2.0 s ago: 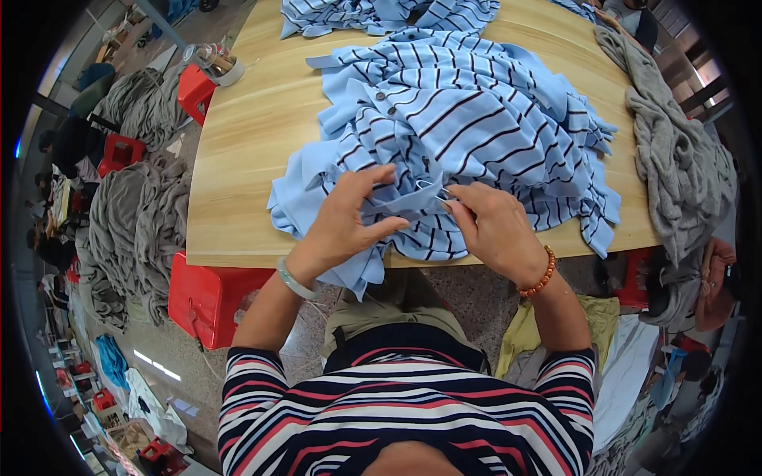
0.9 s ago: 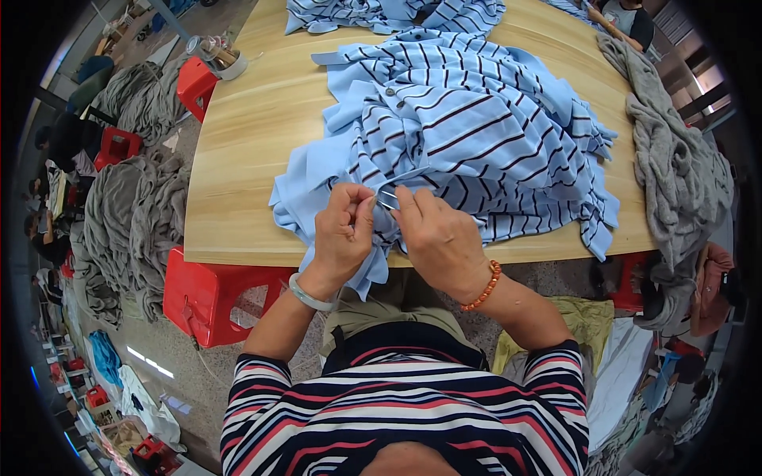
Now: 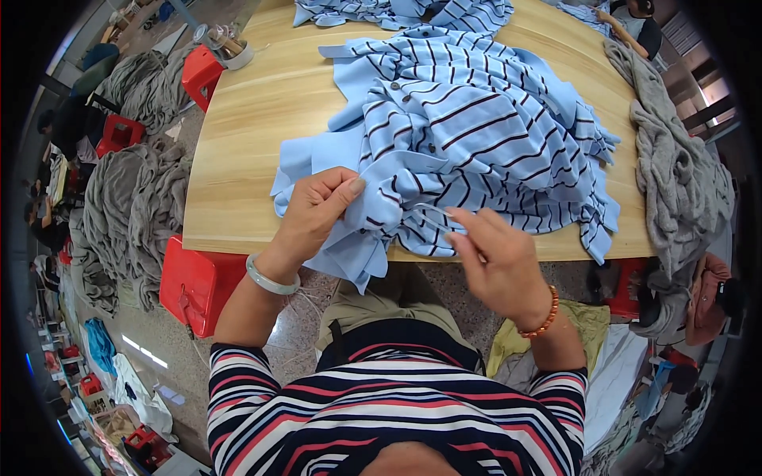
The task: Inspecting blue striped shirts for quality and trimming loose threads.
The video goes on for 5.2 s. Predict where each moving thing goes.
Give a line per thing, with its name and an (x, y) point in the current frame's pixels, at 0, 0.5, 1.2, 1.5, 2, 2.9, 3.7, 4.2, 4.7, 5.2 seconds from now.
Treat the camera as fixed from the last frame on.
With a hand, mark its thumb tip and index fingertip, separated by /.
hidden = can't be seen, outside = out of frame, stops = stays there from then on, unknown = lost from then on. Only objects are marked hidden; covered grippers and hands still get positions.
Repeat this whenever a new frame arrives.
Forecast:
small tool with metal wire loop: (441, 219) (396, 209) (373, 202) (379, 208) (378, 203) (440, 161) (392, 215) (368, 218) (362, 220) (392, 199)
blue striped buttoned shirt: (462, 145) (460, 144) (458, 140) (455, 136) (445, 129) (457, 147) (450, 155) (447, 157) (434, 155) (445, 156)
left hand: (359, 181)/(367, 193) (373, 193)/(380, 195) (357, 197)/(361, 177) (363, 200)/(358, 167) (358, 203)/(355, 178) (360, 182)/(373, 188) (349, 209)/(359, 195) (350, 213)/(355, 205) (346, 221)/(346, 188) (351, 219)/(357, 214)
right hand: (462, 234)/(457, 212) (411, 231)/(414, 204) (384, 215)/(381, 196) (391, 211)/(390, 185) (389, 213)/(389, 183) (457, 166)/(436, 150) (417, 227)/(398, 202) (386, 228)/(372, 203) (376, 232)/(367, 206) (404, 207)/(400, 188)

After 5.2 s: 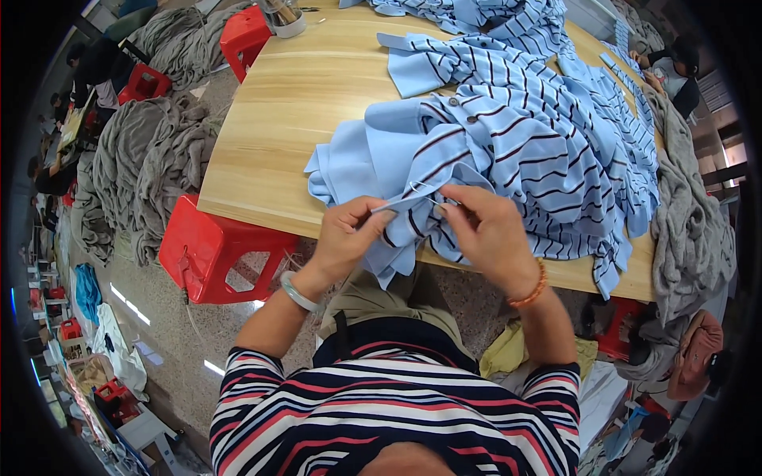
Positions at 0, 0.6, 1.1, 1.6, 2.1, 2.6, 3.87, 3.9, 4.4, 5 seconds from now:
small tool with metal wire loop: (435, 200) (416, 225) (415, 230) (415, 235) hidden hidden hidden hidden hidden hidden
blue striped buttoned shirt: (500, 169) (498, 165) (518, 171) (526, 170) (511, 131) (505, 114) (523, 61) stops
blue striped buttoned shirt: hidden hidden hidden hidden hidden hidden (490, 168) (493, 168) (479, 160) (526, 148)
left hand: (387, 212)/(393, 208) (388, 203)/(404, 204) (375, 219)/(385, 203) (376, 225)/(397, 211) (350, 66)/(366, 56) (380, 44)/(391, 49) (374, 118)/(389, 126) (376, 114)/(395, 123) (372, 197)/(372, 152) (292, 122)/(315, 108)
right hand: (445, 210)/(444, 190) (439, 246)/(434, 218) (397, 231)/(393, 207) (431, 241)/(420, 224) (503, 187)/(527, 148) (589, 143)/(586, 141) (607, 152)/(599, 144) (629, 141)/(621, 130) (515, 172)/(527, 148) (656, 106)/(649, 95)

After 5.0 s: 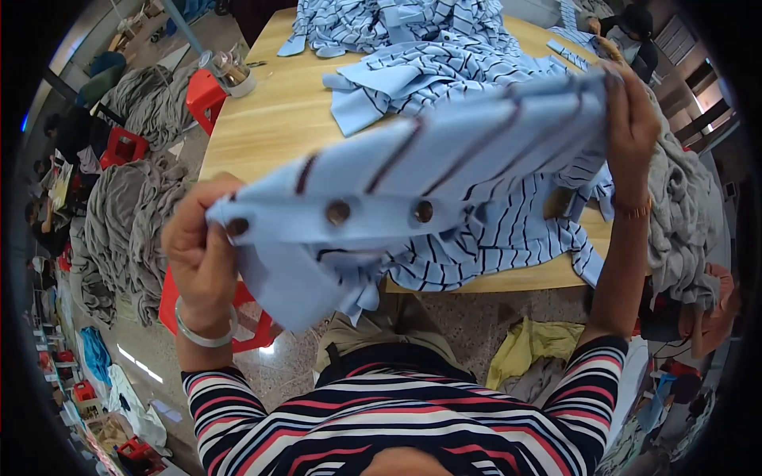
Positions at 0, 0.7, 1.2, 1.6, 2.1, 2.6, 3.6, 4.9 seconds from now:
small tool with metal wire loop: hidden hidden (433, 195) (419, 190) (419, 197) (474, 213) (391, 243) (363, 253)
blue striped buttoned shirt: (446, 173) (446, 184) (462, 181) (464, 174) (469, 172) (452, 182) (446, 188) (439, 190)
left hand: (231, 198)/(248, 183) (400, 192)/(398, 159) (406, 186)/(405, 180) (398, 183)/(401, 178) (391, 199)/(392, 188) (366, 212)/(365, 218) (363, 226)/(364, 225) (337, 246)/(337, 243)
right hand: (596, 83)/(587, 73) (480, 186)/(482, 156) (446, 209)/(447, 185) (429, 203)/(432, 188) (423, 204)/(421, 192) (480, 227)/(475, 211) (407, 254)/(404, 234) (377, 270)/(374, 246)

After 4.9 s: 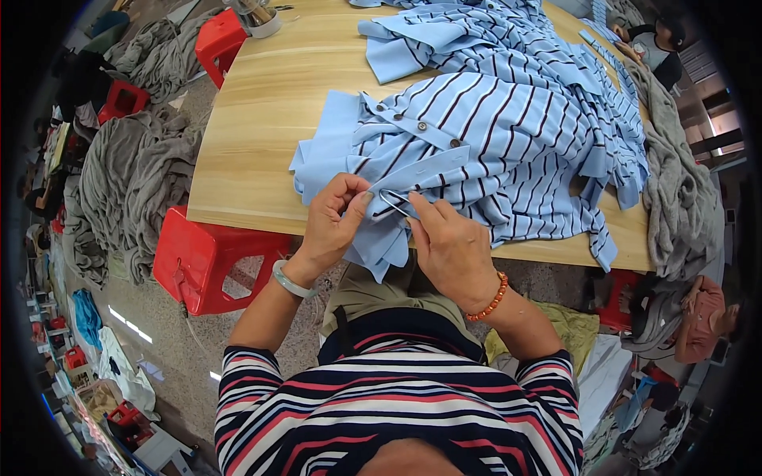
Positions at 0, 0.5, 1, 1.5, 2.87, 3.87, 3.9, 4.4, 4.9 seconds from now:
small tool with metal wire loop: (400, 205) (384, 194) (429, 233) (386, 219) (374, 226) (354, 220) (352, 219) (385, 214) (367, 239)
left hand: (370, 195)/(369, 193) (369, 199)/(369, 194) (354, 204)/(356, 203) (354, 205)/(353, 205) (341, 215)/(347, 206) (343, 227)/(335, 212) (342, 225)/(334, 209) (342, 217)/(336, 200) (315, 211)/(316, 202)
right hand: (414, 223)/(414, 197) (393, 206)/(393, 182) (450, 246)/(444, 224) (406, 236)/(397, 210) (399, 245)/(390, 217) (377, 237)/(368, 209) (378, 237)/(368, 209) (402, 229)/(397, 205) (389, 251)/(378, 223)

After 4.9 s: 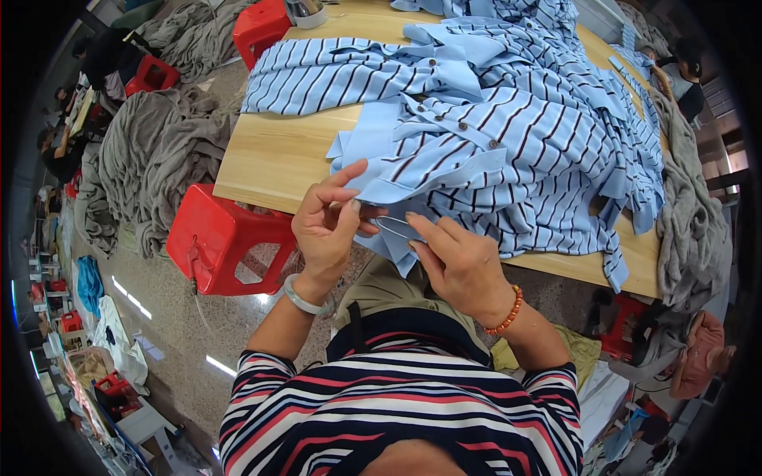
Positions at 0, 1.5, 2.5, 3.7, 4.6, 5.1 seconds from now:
small tool with metal wire loop: (400, 230) (439, 228) hidden hidden (514, 226) (499, 225)
blue striped buttoned shirt: (518, 157) (516, 154) (522, 93) (510, 61) stops
blue striped buttoned shirt: hidden hidden (480, 173) (472, 144) (486, 153) (493, 154)
left hand: (352, 197)/(354, 188) (333, 164)/(339, 157) (422, 71)/(414, 37) (387, 149)/(381, 128) (474, 207)/(474, 202) (449, 212)/(451, 211)
right hand: (420, 244)/(413, 216) (457, 241)/(446, 216) (590, 84)/(590, 81) (507, 169)/(521, 131) (526, 243)/(526, 217) (533, 197)/(538, 185)

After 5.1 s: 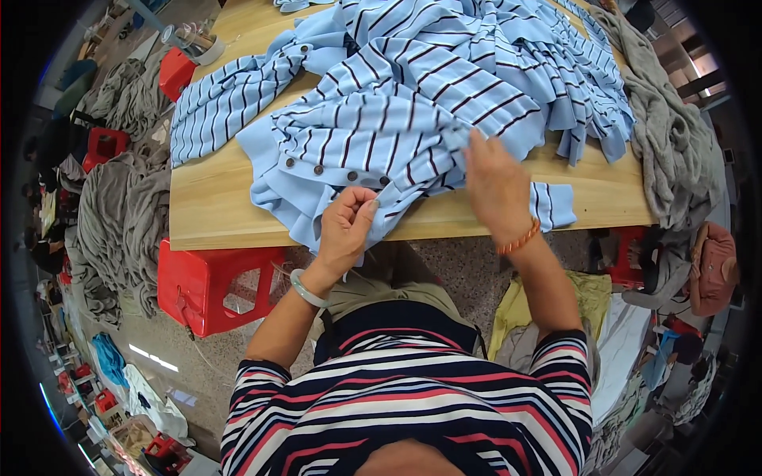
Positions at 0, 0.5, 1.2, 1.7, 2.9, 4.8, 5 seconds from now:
small tool with metal wire loop: (426, 202) (408, 207) (395, 198) (400, 233) (455, 216) (335, 247) (337, 246)
blue striped buttoned shirt: (411, 125) (405, 129) (400, 129) (400, 128) (392, 127) (386, 129) (383, 129)
left hand: (375, 202)/(377, 200) (377, 200)/(378, 196) (379, 221)/(378, 216) (352, 215)/(358, 212) (314, 228)/(320, 228) (315, 228)/(314, 229) (313, 232)/(312, 232)
right hand: (463, 159)/(466, 143) (429, 221)/(424, 197) (415, 209)/(412, 193) (422, 247)/(418, 223) (462, 232)/(457, 214) (351, 259)/(345, 234) (355, 260)/(350, 232)

